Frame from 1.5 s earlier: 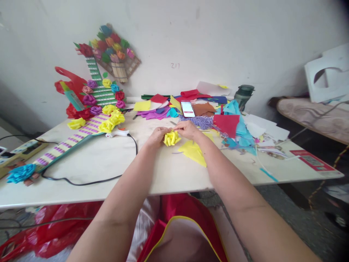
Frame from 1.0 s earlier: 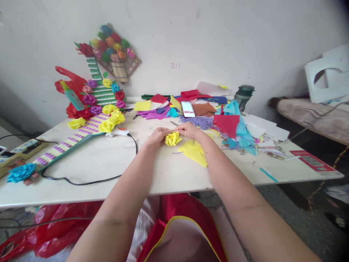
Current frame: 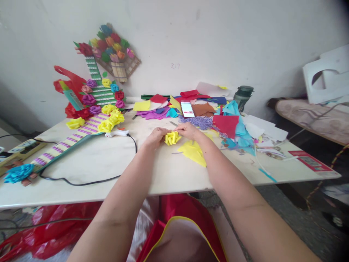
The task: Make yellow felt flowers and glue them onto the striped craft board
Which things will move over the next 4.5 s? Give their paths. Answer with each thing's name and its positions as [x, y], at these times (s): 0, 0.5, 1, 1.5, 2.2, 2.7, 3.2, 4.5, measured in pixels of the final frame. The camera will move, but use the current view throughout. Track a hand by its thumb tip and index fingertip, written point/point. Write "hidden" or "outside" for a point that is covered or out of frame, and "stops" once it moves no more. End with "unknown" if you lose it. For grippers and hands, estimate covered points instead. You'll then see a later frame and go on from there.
yellow felt flower: [172, 138] [172, 137] [172, 137] [171, 136] [171, 137] [171, 136] [171, 131] [162, 125]
left hand: [172, 132]/[171, 133] [172, 131]/[170, 132] [172, 132]/[169, 133] [172, 131]/[169, 132] [170, 133]/[170, 133] [167, 124]/[171, 129] [170, 134]/[171, 125] [162, 126]/[160, 119]
right hand: [176, 132]/[172, 132] [177, 131]/[173, 132] [177, 131]/[172, 131] [177, 132]/[172, 132] [177, 131]/[172, 132] [177, 130]/[171, 130] [177, 127]/[173, 127] [187, 125]/[187, 126]

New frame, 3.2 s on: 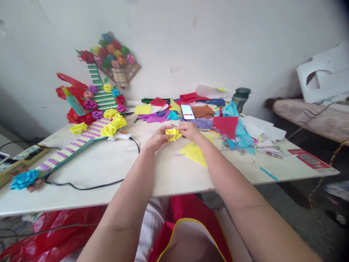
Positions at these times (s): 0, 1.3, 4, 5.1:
yellow felt flower: [173, 134] [164, 128] hidden [125, 132]
purple and yellow striped guitar-shaped craft board: [85, 138] [85, 138] [85, 138] [113, 132]
white hot glue gun with black cord: [120, 136] [120, 136] [123, 136] [153, 119]
left hand: [173, 137]/[173, 128] [165, 128]/[162, 122] unknown
right hand: [179, 129]/[174, 129] [188, 127]/[188, 128] [131, 138]/[128, 135] [145, 127]/[150, 128]

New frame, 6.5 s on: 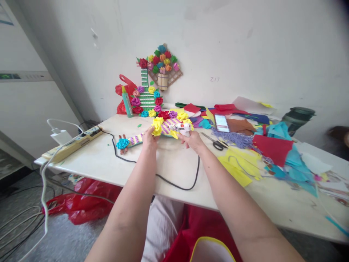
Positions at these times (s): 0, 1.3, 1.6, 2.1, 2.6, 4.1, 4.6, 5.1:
white hot glue gun with black cord: [185, 129] [179, 127] stops

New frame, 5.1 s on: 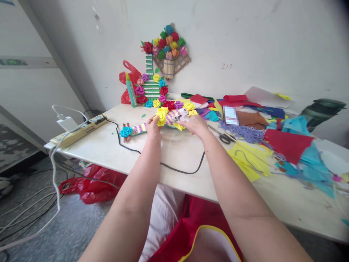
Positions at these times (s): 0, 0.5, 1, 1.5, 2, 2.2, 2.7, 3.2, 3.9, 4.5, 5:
white hot glue gun with black cord: [183, 116] [181, 116] [183, 115] [182, 114] [183, 113] [183, 114] [180, 116] [182, 116] [190, 109] [207, 112] [203, 124]
right hand: [177, 122]/[186, 123] [176, 122]/[183, 121] [177, 121]/[185, 124] [177, 121]/[185, 121] [177, 120]/[185, 122] [176, 121]/[184, 122] [175, 122]/[182, 120] [177, 123]/[186, 123] [185, 113]/[188, 119] [202, 115]/[207, 119] [204, 127]/[206, 126]

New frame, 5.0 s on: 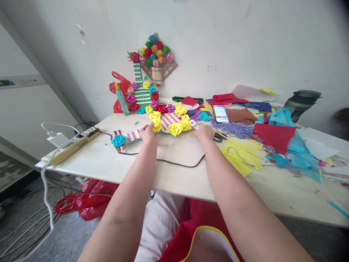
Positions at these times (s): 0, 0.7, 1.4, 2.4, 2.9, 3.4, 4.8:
yellow felt flower: [156, 122] [155, 122] [158, 121] [163, 120] [165, 116] hidden [164, 122]
left hand: [153, 122]/[148, 125] [151, 122]/[149, 124] [156, 119]/[153, 121] [159, 118]/[155, 119] [150, 128]/[150, 130] [154, 127]/[154, 126] [156, 128]/[156, 125]
right hand: [196, 128]/[198, 128] [193, 134]/[196, 129] [166, 121]/[171, 112] [167, 121]/[164, 118] [168, 118]/[166, 114] unknown

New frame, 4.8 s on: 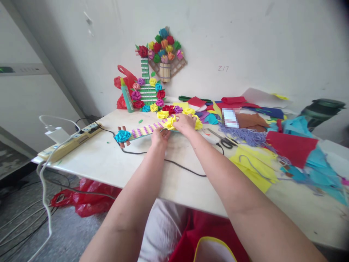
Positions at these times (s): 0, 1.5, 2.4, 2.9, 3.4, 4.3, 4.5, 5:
purple and yellow striped guitar-shaped craft board: [161, 125] [161, 124] [161, 124] [162, 123] [161, 123] [162, 120] [163, 118] [165, 117]

